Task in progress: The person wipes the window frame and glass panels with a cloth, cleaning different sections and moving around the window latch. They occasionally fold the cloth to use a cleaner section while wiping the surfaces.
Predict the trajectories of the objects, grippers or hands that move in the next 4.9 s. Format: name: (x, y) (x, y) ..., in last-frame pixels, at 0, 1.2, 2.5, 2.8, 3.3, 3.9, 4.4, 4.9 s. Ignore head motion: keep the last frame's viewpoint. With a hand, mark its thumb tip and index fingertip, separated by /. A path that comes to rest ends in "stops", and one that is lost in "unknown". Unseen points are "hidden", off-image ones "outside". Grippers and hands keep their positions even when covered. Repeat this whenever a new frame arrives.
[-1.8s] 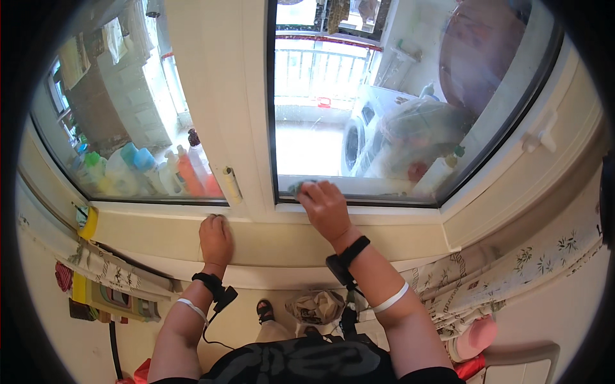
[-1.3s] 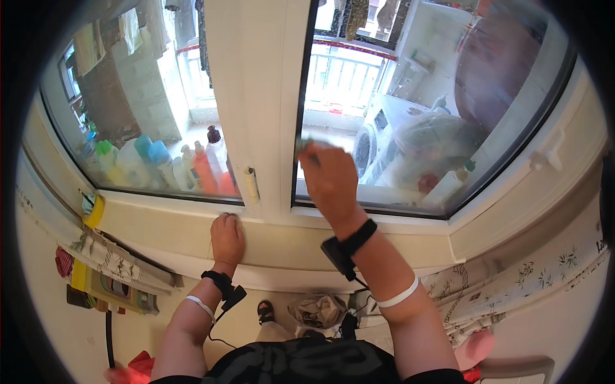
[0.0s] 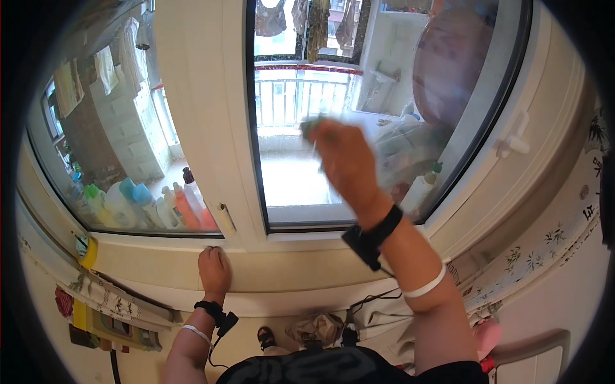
light green cloth: (311, 127) (441, 177) (414, 225) (320, 232) (395, 231) (282, 235) (271, 237) (272, 238)
right hand: (320, 141)/(314, 131) (446, 179)/(448, 169) (409, 229)/(414, 223) (319, 246)/(321, 239) (393, 236)/(396, 228) (291, 245)/(285, 237) (277, 241)/(272, 235) (279, 241)/(274, 233)

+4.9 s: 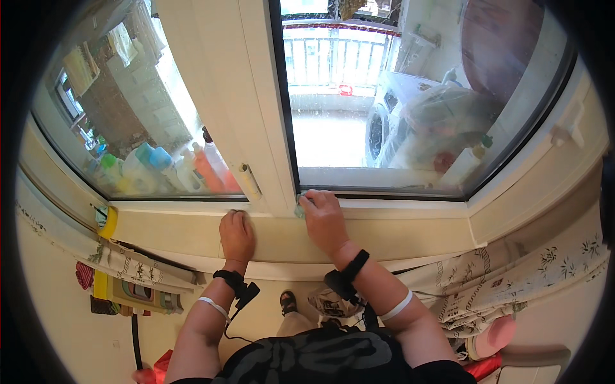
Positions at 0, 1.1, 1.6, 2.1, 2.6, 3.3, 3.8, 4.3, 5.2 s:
light green cloth: (301, 204) (406, 218) (438, 221) (503, 166) (471, 194) (461, 203) (405, 226) (445, 223) (428, 222)
right hand: (307, 207)/(302, 198) (418, 215)/(415, 202) (450, 214)/(453, 208) (514, 158)/(526, 158) (481, 185)/(490, 190) (469, 200)/(477, 204) (391, 241)/(402, 226) (439, 234)/(445, 223) (407, 239)/(411, 226)

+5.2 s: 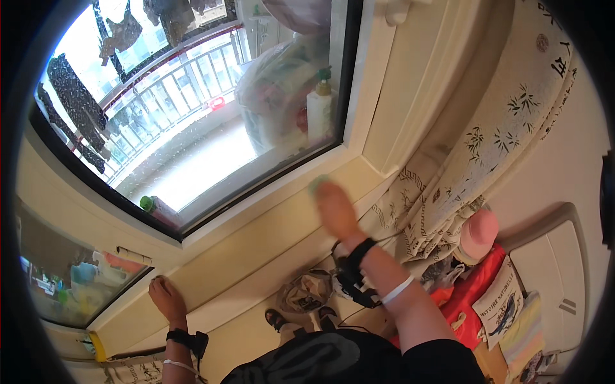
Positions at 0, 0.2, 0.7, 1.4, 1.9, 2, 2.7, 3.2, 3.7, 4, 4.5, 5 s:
light green cloth: (319, 185) (317, 187) (422, 104) (396, 150) outside (454, 14) (396, 168) (417, 67) (376, 171) (325, 213) (349, 174) (227, 270)
right hand: (307, 213)/(305, 199) (315, 205)/(312, 192) (426, 115)/(434, 101) (390, 143)/(411, 142) outside outside (387, 167)/(402, 160) (408, 73)/(400, 50) (362, 176)/(357, 163) (294, 219)/(293, 200) (345, 184)/(347, 171) (216, 289)/(209, 266)

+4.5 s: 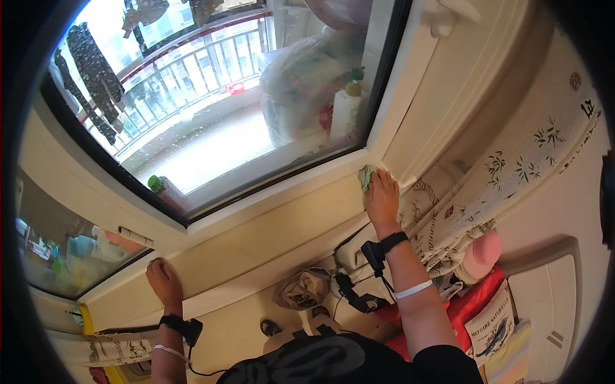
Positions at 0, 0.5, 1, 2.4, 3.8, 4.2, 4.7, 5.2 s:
light green cloth: (368, 179) (232, 260) (236, 255) (124, 298) (106, 308) (106, 317) stops
left hand: (165, 264)/(162, 260) (168, 262)/(164, 257) (175, 334)/(171, 327) outside outside outside outside outside
right hand: (363, 188)/(367, 175) (218, 278)/(214, 254) (222, 271)/(225, 243) (124, 317)/(114, 294) (108, 319)/(101, 313) stops

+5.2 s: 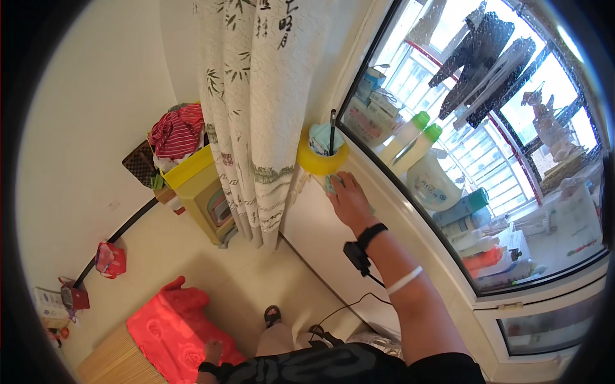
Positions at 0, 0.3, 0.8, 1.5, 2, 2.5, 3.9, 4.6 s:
light green cloth: (336, 186) (359, 213) (423, 273) (346, 189) (423, 278) (470, 328) (412, 242) (396, 225)
left hand: (219, 339)/(220, 339) (217, 344)/(216, 343) (221, 330)/(221, 332) (217, 348)/(214, 347) (226, 292)/(225, 293) (358, 217)/(364, 208) (352, 193)/(355, 183) (355, 194)/(357, 184)
right hand: (329, 193)/(331, 176) (348, 225)/(356, 201) (407, 282)/(422, 260) (322, 194)/(342, 171) (407, 284)/(424, 264) (464, 329)/(475, 326) (415, 254)/(415, 246) (391, 235)/(392, 219)

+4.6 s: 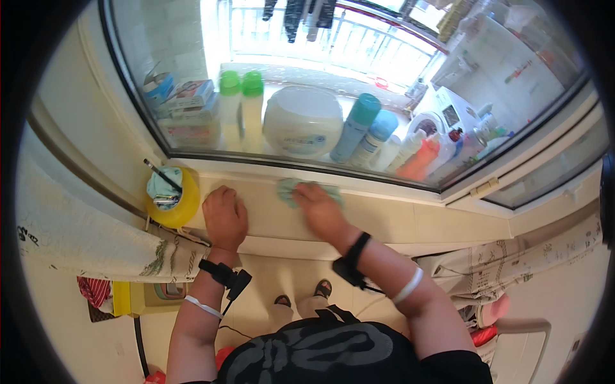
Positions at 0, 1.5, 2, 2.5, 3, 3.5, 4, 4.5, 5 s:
light green cloth: (303, 193) (365, 203) (434, 211) (410, 191) (288, 176) (394, 200) (264, 177) (373, 202) (453, 218)
left hand: (239, 201)/(234, 190) (225, 200)/(223, 190) (224, 199)/(221, 190) (227, 201)/(224, 191) (230, 202)/(227, 191) (232, 203)/(228, 193) (237, 204)/(232, 193) (233, 201)/(230, 191) (219, 202)/(219, 194)
right hand: (305, 206)/(295, 191) (362, 213)/(356, 202) (435, 219)/(434, 210) (411, 201)/(412, 191) (295, 194)/(289, 181) (398, 200)/(396, 191) (268, 187)/(264, 181) (375, 212)/(374, 205) (454, 223)/(455, 217)

